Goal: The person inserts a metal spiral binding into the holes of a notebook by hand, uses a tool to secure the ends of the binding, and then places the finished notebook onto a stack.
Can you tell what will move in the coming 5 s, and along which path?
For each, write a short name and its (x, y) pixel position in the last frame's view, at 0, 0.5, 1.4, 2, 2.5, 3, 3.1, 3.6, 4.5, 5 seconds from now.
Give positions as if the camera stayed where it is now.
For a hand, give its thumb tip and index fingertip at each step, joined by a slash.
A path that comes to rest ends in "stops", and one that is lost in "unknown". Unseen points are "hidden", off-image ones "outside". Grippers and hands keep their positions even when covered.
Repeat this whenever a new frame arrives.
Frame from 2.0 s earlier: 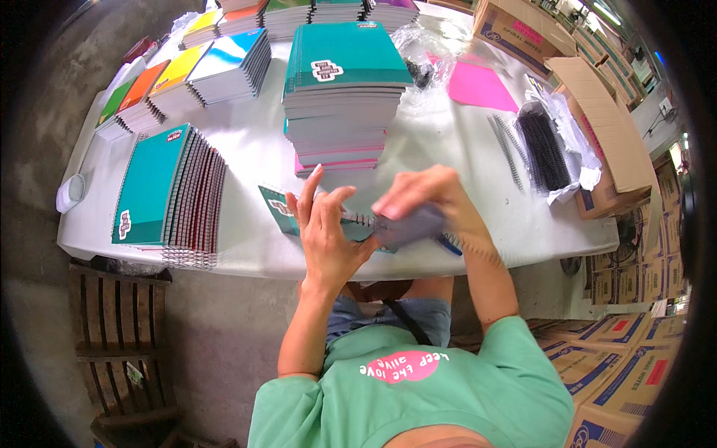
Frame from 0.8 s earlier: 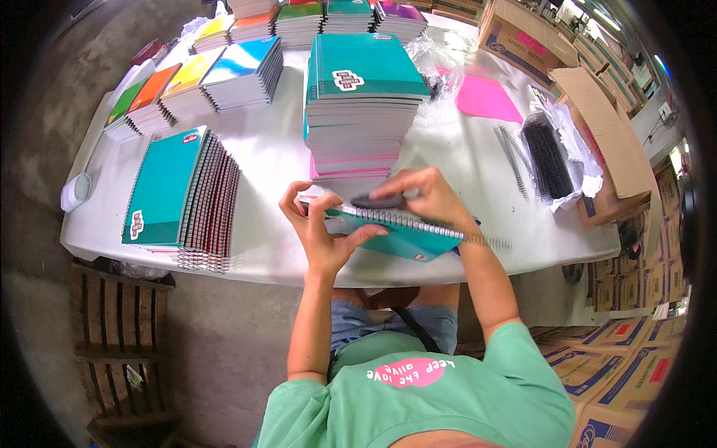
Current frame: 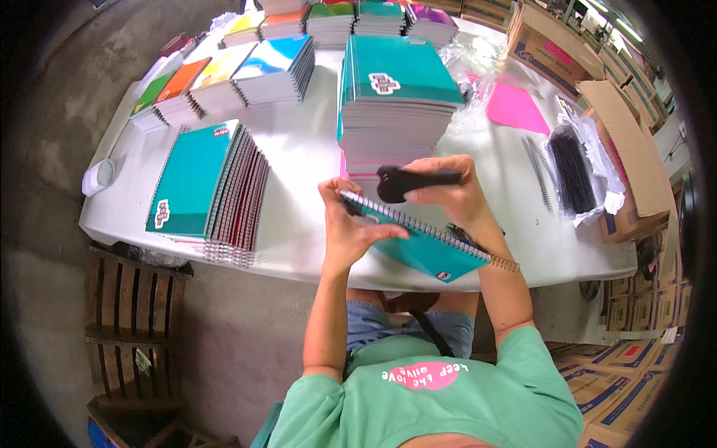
teal notebook: (412, 242) (411, 242) (427, 191) (430, 205) (412, 236) (416, 259) (418, 267) (419, 308) (197, 177) (205, 178)
black rubber pad tool: (414, 181) (514, 173) stops
blue-handled pliers: (462, 235) (462, 235) (459, 264) (449, 290) (514, 232) stops
metal spiral coil: (428, 230) (413, 225) (433, 190) (435, 201) (416, 211) (416, 224) (415, 234) (429, 292) (232, 187) (248, 182)
left hand: (409, 229)/(346, 185) (366, 207)/(356, 206) (420, 230)/(418, 205) (406, 236)/(405, 222) (333, 245)/(311, 222) (318, 259)/(299, 243) (320, 258)/(304, 242) (374, 286)/(386, 279) (144, 259)/(141, 240) (140, 215)/(157, 204)
right hand: (405, 196)/(385, 172) (518, 186)/(526, 163) (443, 285)/(443, 256) (443, 313)/(438, 270) (510, 245)/(518, 223) (528, 268)/(491, 228) (511, 275)/(488, 228) (449, 321)/(441, 262) (239, 165)/(270, 129) (242, 100)/(236, 106)

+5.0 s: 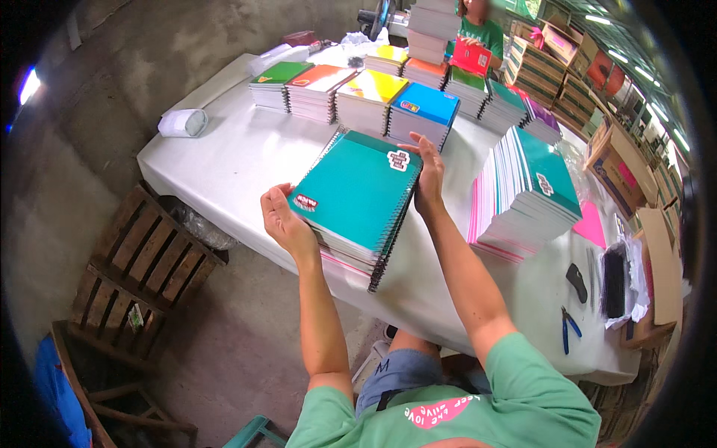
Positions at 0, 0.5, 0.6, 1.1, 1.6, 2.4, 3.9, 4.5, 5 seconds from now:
teal notebook: (547, 170) (547, 170) (547, 170) (547, 170) (540, 171) (592, 193) (497, 300) stops
left hand: (271, 188)/(292, 186) (263, 195)/(295, 186) (266, 192)/(294, 185) (223, 220)/(238, 196) (526, 206)/(515, 179) (547, 202)/(531, 164) (524, 306)/(544, 294) (533, 314)/(544, 300) (535, 313)/(548, 298)
right hand: (422, 136)/(406, 136) (424, 132)/(400, 142) (424, 131)/(397, 141) (422, 146)/(423, 134) (562, 172)/(556, 176) (599, 210)/(611, 204) (623, 243)/(624, 229) (561, 318)/(564, 308) (557, 319)/(562, 309)

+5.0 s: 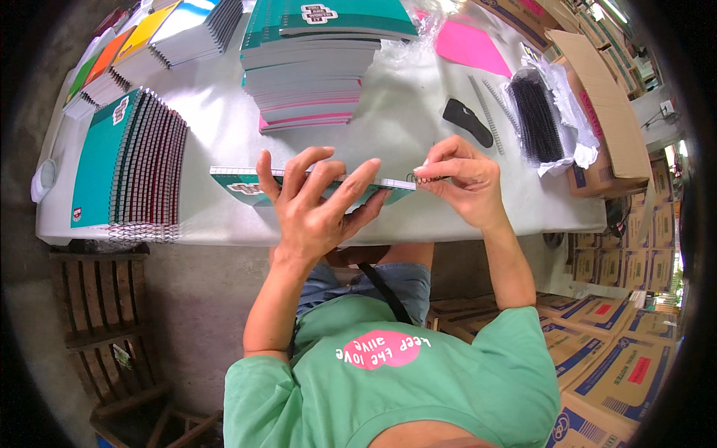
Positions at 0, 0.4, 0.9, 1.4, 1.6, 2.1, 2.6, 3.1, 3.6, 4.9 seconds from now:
teal notebook: (314, 187) (318, 183) (324, 187) (327, 197) (325, 195) (301, 188) (336, 203) (341, 199) (344, 192) (338, 139)
black rubber pad tool: (467, 121) (467, 121) (467, 121) (492, 153) (455, 188) (398, 210) (379, 149) (414, 173) (322, 145) (477, 126)
blue-handled pliers: (469, 184) (469, 184) (469, 184) (469, 184) (469, 184) (469, 184) (469, 184) (469, 184) (469, 184) (446, 179)
metal spiral coil: (448, 185) (464, 203) (460, 225) (453, 236) (437, 238) (441, 234) (392, 205) (377, 203) (345, 176) (343, 130)
left hand: (376, 188)/(378, 165) (368, 180)/(360, 144) (367, 192)/(350, 170) (384, 213)/(344, 200) (388, 214)/(344, 201) (391, 215)/(344, 148) (347, 195)/(294, 161) (350, 196)/(291, 161) (342, 182)/(261, 139) (310, 178)/(297, 156)
right hand: (422, 189)/(417, 174) (434, 201)/(417, 165) (454, 146)/(442, 131) (469, 169)/(467, 158) (450, 200)/(446, 206) (424, 184)/(410, 169) (390, 165)/(376, 148) (379, 170)/(368, 165) (356, 150)/(337, 139) (439, 191)/(444, 168)

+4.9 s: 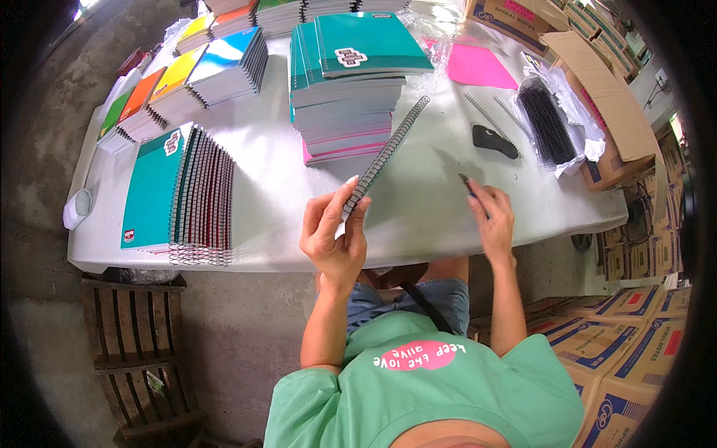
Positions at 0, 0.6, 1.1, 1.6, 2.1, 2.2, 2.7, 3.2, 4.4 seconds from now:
teal notebook: (379, 165) (382, 155) (385, 165) (290, 234) (119, 193) (143, 181) (167, 189) (149, 190) (149, 190)
teal notebook: (370, 43) (370, 43) (370, 43) (370, 43) (370, 43) (370, 43) (370, 43) (370, 43) (361, 182)
blue-handled pliers: (472, 190) (410, 223) (401, 257) (475, 201) stops
metal spiral coil: (385, 155) (384, 151) (393, 156) (237, 224) (72, 189) (101, 182) (129, 197) (94, 213) hidden
left hand: (358, 200)/(347, 181) (361, 206)/(363, 179) (362, 211)/(354, 192) (210, 288)/(165, 276) (84, 255)/(77, 249) (105, 243)/(101, 233) (120, 249)/(132, 223) (124, 410)/(85, 386) (347, 183)/(339, 155)
right hand: (467, 203)/(469, 182) (397, 247)/(393, 216) (409, 259)/(391, 235) (457, 189)/(460, 150) (150, 103)/(151, 84) (161, 120)/(163, 106) (192, 107)/(190, 120) (272, 75)/(269, 39) (467, 115)/(473, 94)

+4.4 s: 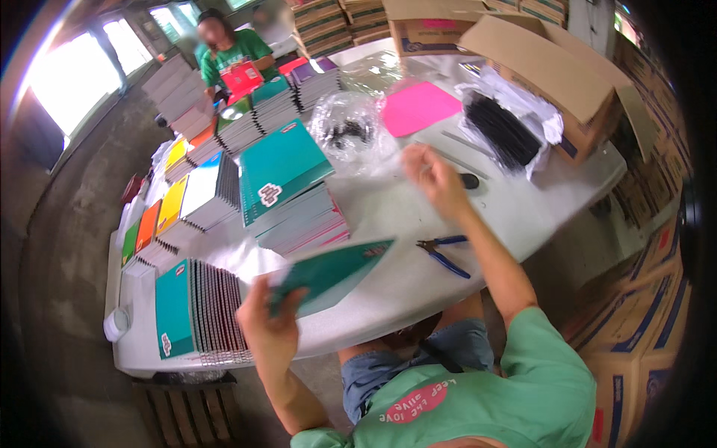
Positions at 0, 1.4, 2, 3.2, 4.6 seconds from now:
teal notebook: (334, 272) (337, 291) (341, 289) (345, 306) (367, 293)
black rubber pad tool: (468, 180) (468, 180) (468, 180) (404, 282) (340, 257)
metal spiral coil: hidden (409, 255) (428, 275) (428, 298) (379, 282)
left hand: (303, 288)/(288, 270) (364, 278)/(354, 263) (366, 280)/(352, 264) (385, 298)/(356, 299) (351, 301)/(303, 298)
right hand: (409, 175)/(410, 151) (406, 254)/(386, 257) (385, 275)/(386, 257) (408, 277)/(402, 275) (365, 263)/(351, 258)

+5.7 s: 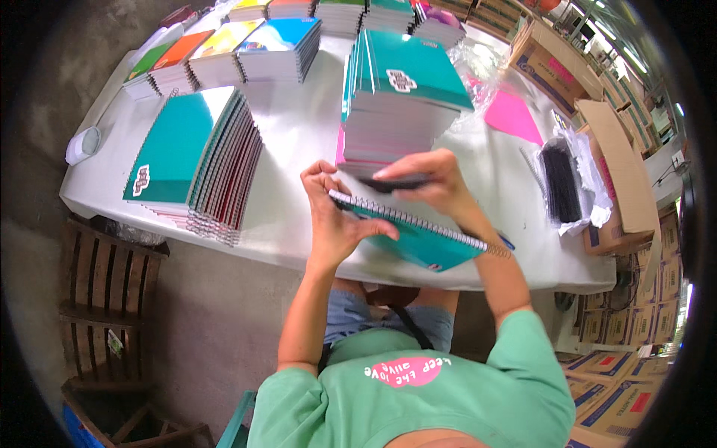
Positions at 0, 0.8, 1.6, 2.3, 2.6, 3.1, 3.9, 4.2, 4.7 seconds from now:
teal notebook: (414, 237) (395, 202) (421, 191) (399, 209) (387, 216) (153, 226) (189, 140) stops
black rubber pad tool: (398, 183) (501, 186) stops
blue-handled pliers: (506, 241) (506, 241) (439, 260) (482, 255) (503, 240) stops
metal spiral coil: (420, 223) (400, 183) (429, 188) (399, 172) (388, 178) (125, 168) (235, 134) (233, 142) (231, 146)
left hand: (396, 231)/(329, 183) (340, 198)/(332, 193) (400, 223)/(404, 202) (321, 201)/(272, 171) (276, 227)/(216, 189) (81, 213)/(30, 196) (116, 195)/(136, 169) (116, 189)/(143, 169) (117, 194)/(136, 169)
right hand: (395, 203)/(378, 181) (496, 220)/(508, 195) (425, 286)/(433, 247) (476, 267)/(484, 242) (475, 224)/(493, 191) (196, 161)/(145, 44) (236, 64)/(245, 65) (241, 71)/(240, 75) (243, 71)/(245, 69)

